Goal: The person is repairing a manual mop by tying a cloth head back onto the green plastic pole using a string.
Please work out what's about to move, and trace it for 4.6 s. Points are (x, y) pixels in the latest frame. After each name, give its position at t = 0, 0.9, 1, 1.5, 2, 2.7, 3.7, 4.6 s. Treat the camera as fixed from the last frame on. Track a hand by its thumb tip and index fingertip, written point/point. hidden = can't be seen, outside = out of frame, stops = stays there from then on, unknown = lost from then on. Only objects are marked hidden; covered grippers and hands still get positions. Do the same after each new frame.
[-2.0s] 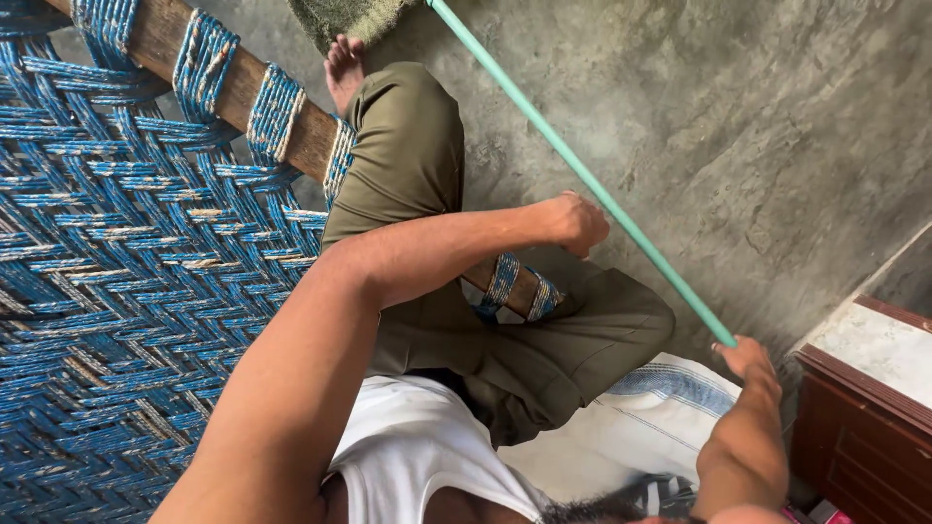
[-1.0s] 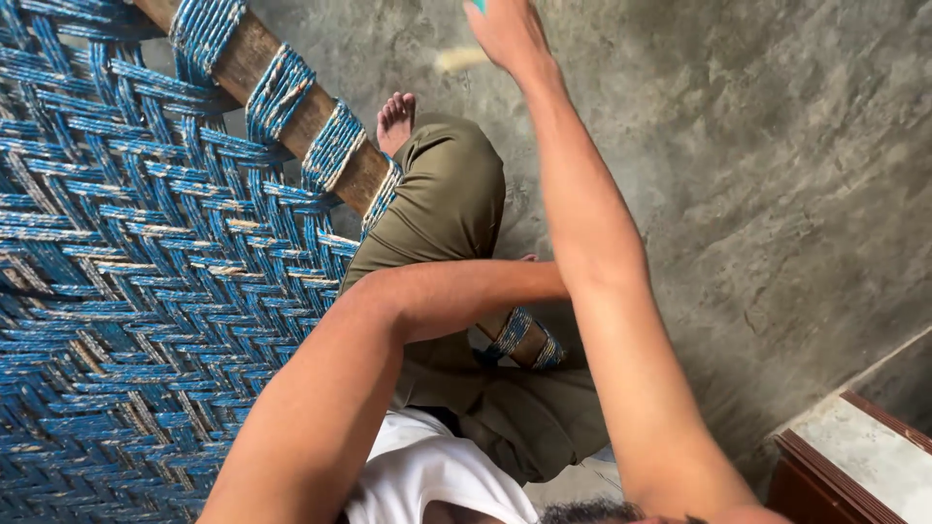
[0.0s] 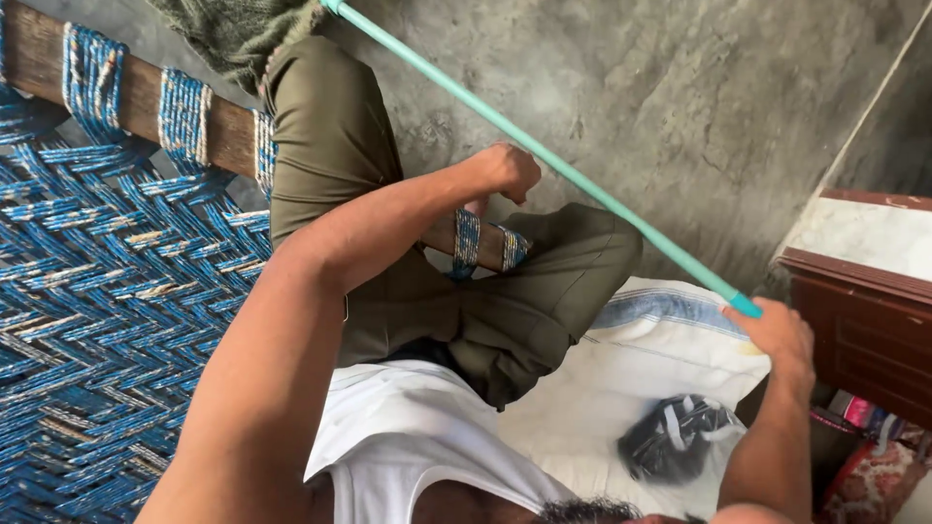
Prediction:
mop with green plastic pole and cloth head: (533, 147) (445, 104) (426, 86) (367, 111) (380, 117) (445, 170) (475, 178) (460, 195)
left hand: (519, 206)/(508, 192) (484, 144)/(475, 122) (464, 130)/(454, 103) (497, 97)/(485, 76) (503, 104)/(486, 82) (508, 112)/(504, 85) (474, 136)/(474, 116) (464, 126)/(472, 92)
right hand: (722, 311)/(743, 318) (552, 260)/(566, 249) (520, 239)/(535, 216) (417, 236)/(429, 208) (409, 281)/(413, 268) (398, 265)/(402, 264) (489, 139)/(497, 131) (464, 158)/(484, 118)

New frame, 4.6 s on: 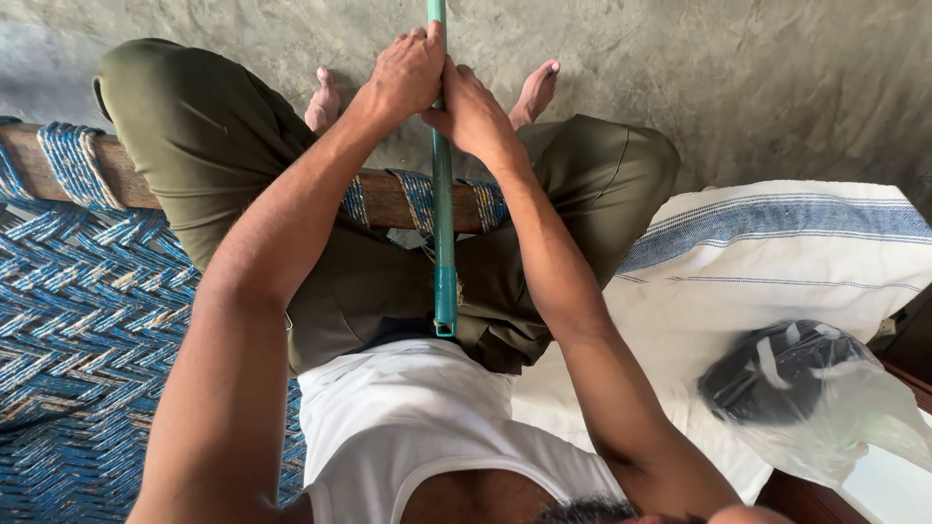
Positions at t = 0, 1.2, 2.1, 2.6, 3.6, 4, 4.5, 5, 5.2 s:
left hand: (430, 70)/(426, 25) (425, 65)/(422, 42) (418, 67)/(437, 28) (424, 68)/(437, 33) (430, 72)/(432, 63) (428, 74)/(429, 59) (428, 77)/(440, 42) stops
right hand: (427, 116)/(438, 58) (444, 89)/(454, 56) (454, 136)/(442, 98) (455, 141)/(443, 95) (451, 143)/(442, 94) (455, 142)/(446, 96) (456, 144)/(445, 98) (455, 145)/(443, 92) (455, 144)/(452, 113)

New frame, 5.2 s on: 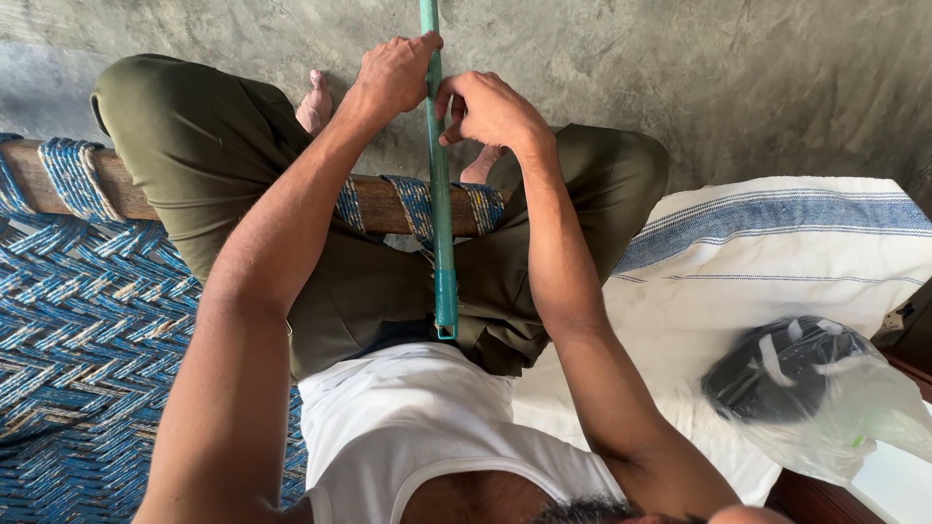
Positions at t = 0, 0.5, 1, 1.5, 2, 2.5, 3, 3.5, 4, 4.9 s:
left hand: (417, 82)/(431, 41) (424, 82)/(431, 41) (421, 85)/(427, 40) (416, 85)/(426, 41) (432, 85)/(433, 48) (417, 75)/(432, 64) (418, 77)/(430, 52) (419, 81)/(430, 78) (415, 77)/(433, 63) (420, 76)/(436, 58)
right hand: (447, 145)/(443, 115) (447, 143)/(435, 99) (451, 142)/(435, 91) (448, 144)/(443, 101) (430, 128)/(430, 93) (428, 127)/(446, 108) (433, 132)/(435, 86) (429, 130)/(448, 119) (428, 131)/(447, 116) (430, 130)/(441, 101)

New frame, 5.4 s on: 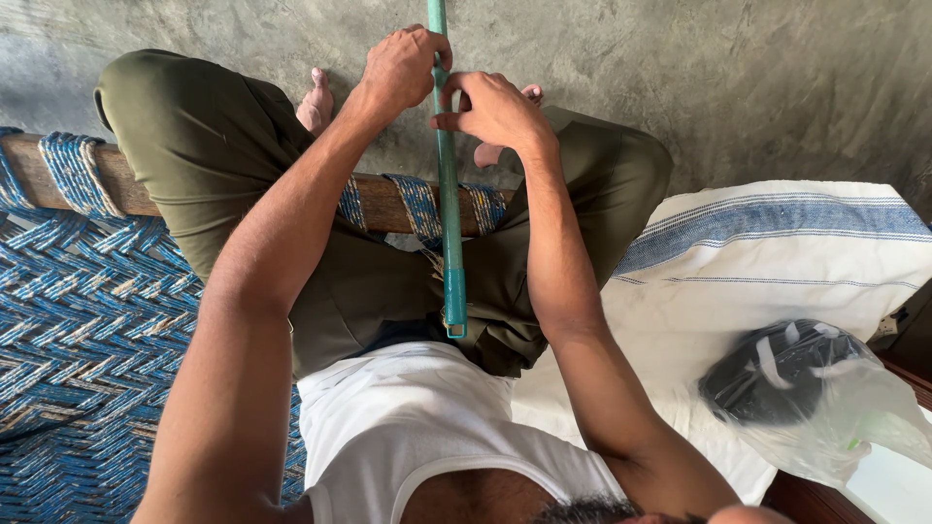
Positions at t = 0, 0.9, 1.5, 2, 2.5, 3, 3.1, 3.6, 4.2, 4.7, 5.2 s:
mop with green plastic pole and cloth head: (447, 157) (446, 157) (446, 157) (445, 151) (438, 147) (447, 144) (454, 138) (454, 83) (466, 111) (463, 114) (458, 124)
left hand: (421, 76)/(441, 60) (419, 79)/(431, 57) (419, 72)/(428, 43) (423, 62)/(417, 45) (450, 71)/(435, 93) (456, 40)/(445, 64) (459, 44)/(446, 65) (436, 6)/(437, 41) (457, 49)/(435, 52) (460, 59)/(433, 66) (454, 60)/(436, 98)
right hand: (432, 129)/(450, 107) (451, 124)/(450, 112) (463, 105)/(454, 103) (450, 81)/(454, 84) (434, 87)/(456, 89) (435, 120)/(460, 79) (441, 120)/(465, 72) (447, 12)/(453, 25) (453, 25)/(462, 32) (444, 39)/(464, 32) (435, 53)/(453, 45)

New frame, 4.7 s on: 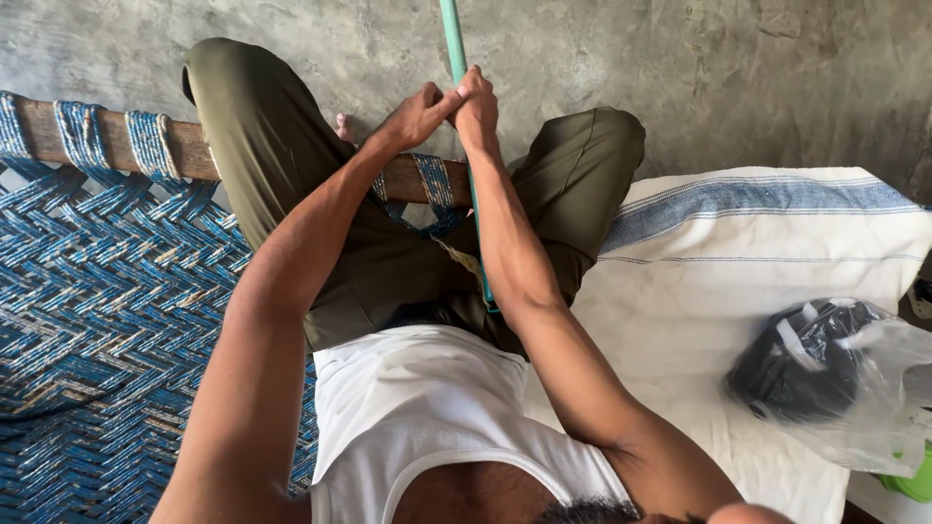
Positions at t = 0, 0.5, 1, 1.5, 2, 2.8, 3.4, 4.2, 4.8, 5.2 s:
mop with green plastic pole and cloth head: (467, 146) (463, 153) (465, 154) (465, 156) (466, 160) (464, 165) (465, 165) (477, 163) (461, 152) (443, 146)
left hand: (463, 92)/(441, 109) (458, 93)/(443, 134) (459, 89)/(443, 139) (454, 86)/(445, 139) (461, 93)/(449, 136) (453, 87)/(449, 137) (454, 88)/(451, 132) (475, 100)/(455, 122) (443, 90)/(432, 106) (432, 102)/(429, 111)
right hand: (449, 88)/(465, 84) (442, 99)/(457, 93) (437, 91)/(459, 89) (433, 92)/(451, 94) (443, 86)/(458, 95) (434, 88)/(454, 91) (435, 89)/(455, 86) (454, 71)/(458, 88) (445, 80)/(440, 97) (431, 86)/(434, 113)

